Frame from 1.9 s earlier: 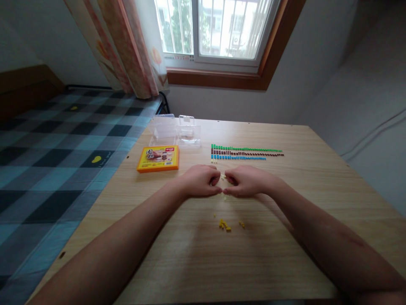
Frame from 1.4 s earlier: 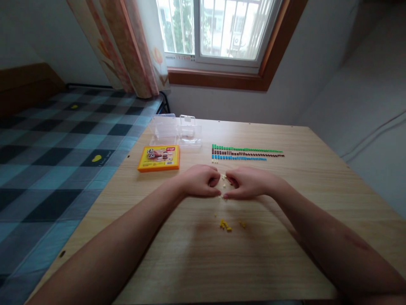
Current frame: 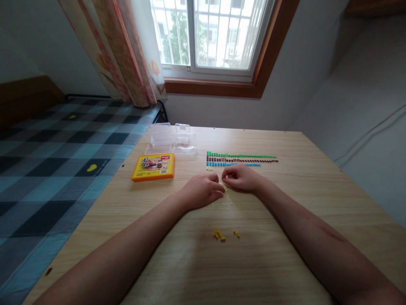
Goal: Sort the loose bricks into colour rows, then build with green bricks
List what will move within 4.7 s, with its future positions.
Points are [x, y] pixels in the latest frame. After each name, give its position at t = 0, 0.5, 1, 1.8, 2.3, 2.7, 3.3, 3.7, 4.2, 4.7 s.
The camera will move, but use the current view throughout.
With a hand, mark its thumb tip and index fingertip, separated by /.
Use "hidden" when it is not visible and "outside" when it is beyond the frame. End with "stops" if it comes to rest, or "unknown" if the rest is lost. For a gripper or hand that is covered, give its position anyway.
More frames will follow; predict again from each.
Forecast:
small cream brick: [223, 180] [224, 179] [224, 181] [222, 177] [218, 173] [215, 171] stops
small cream brick: hidden hidden hidden hidden hidden hidden hidden [218, 184] [218, 182] [218, 172]
left hand: [220, 194]/[223, 195] [218, 193]/[220, 194] [212, 181]/[217, 182] [207, 170]/[210, 172] [203, 166]/[205, 168] stops
right hand: [226, 182]/[225, 184] [225, 181]/[225, 183] [227, 184]/[226, 184] [223, 179]/[222, 180] [219, 174]/[217, 175] [217, 169]/[216, 170] [216, 169]/[215, 170] [216, 170]/[215, 168] [220, 183]/[218, 183] [219, 172]/[217, 173]

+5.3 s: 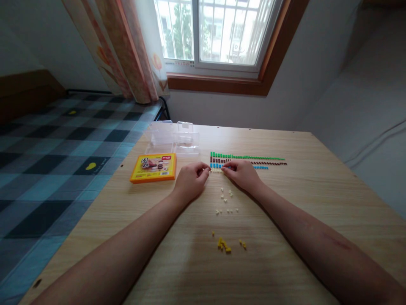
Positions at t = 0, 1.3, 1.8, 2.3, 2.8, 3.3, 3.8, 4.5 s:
right hand: [223, 169]/[221, 170] [227, 173]/[224, 173] [226, 175]/[224, 176] [228, 176]/[227, 178] [215, 194]/[220, 201] [218, 186]/[218, 191] [230, 173]/[228, 175] [226, 172]/[224, 173]

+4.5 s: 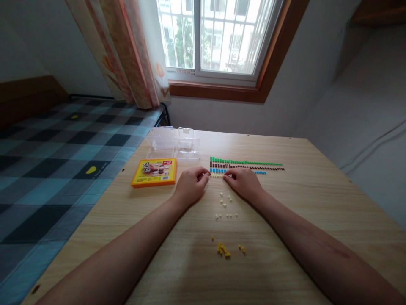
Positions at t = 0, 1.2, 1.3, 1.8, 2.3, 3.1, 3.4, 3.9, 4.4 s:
small cream brick: [221, 194] [221, 194] [222, 193] [222, 186] [222, 189] [227, 177] stops
left hand: [208, 175]/[210, 177] [212, 183]/[216, 185] stops
right hand: [225, 177]/[224, 178] [225, 193]/[223, 194] [223, 194]/[223, 195] [228, 187]/[220, 187] [224, 189]/[223, 191] [228, 177]/[228, 179] stops

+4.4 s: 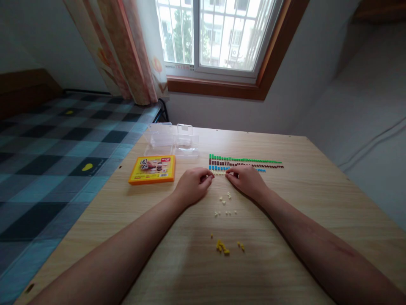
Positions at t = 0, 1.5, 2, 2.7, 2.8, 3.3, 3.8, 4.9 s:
left hand: [210, 178]/[213, 180] [217, 197]/[217, 197] [218, 198]/[217, 197] [214, 197]/[218, 197] [213, 196]/[218, 197] [211, 186]/[214, 187] [210, 186]/[215, 188] [212, 189]/[215, 191]
right hand: [228, 175]/[226, 176] [232, 175]/[229, 177] [231, 174]/[228, 175] [230, 174]/[228, 175] [230, 175]/[228, 175] [224, 195]/[217, 198] [233, 179]/[230, 182] [233, 174]/[231, 175]

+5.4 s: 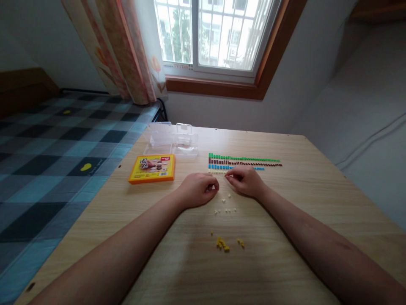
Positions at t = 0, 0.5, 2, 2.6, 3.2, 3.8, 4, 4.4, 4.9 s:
small cream brick: [229, 195] hidden [230, 183] [234, 173] stops
small cream brick: [223, 200] [223, 200] [223, 200] [223, 200] [223, 200] [224, 200] [224, 200] [237, 173] [236, 173]
left hand: [213, 189]/[216, 191] [215, 194]/[221, 196] [216, 207]/[220, 202] [217, 191]/[218, 193] stops
right hand: [228, 177]/[226, 179] [234, 192]/[226, 194] [234, 183]/[231, 186] [236, 173]/[234, 175] [236, 172]/[233, 174] [227, 201]/[225, 203] [228, 199]/[226, 202] [240, 174]/[237, 175] [238, 173]/[235, 175]

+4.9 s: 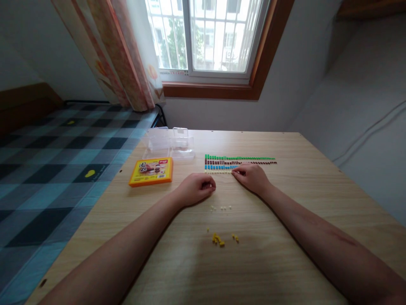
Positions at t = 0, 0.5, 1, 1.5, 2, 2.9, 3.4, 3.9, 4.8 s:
tiny cream brick: hidden hidden hidden hidden [215, 207] [237, 173] stops
left hand: [212, 189]/[213, 191] [212, 190]/[214, 191] [210, 196]/[213, 197] [208, 202]/[210, 201] [208, 198]/[211, 198] [209, 198]/[211, 197] [209, 198]/[212, 198] [209, 198]/[213, 197] [209, 209]/[209, 205]
right hand: [234, 172]/[232, 174] [234, 172]/[232, 174] [233, 175]/[231, 176] [226, 202]/[221, 205] [223, 206]/[216, 209] [239, 173]/[234, 174] [239, 173]/[233, 173] [239, 173]/[234, 173] [235, 186]/[231, 189]

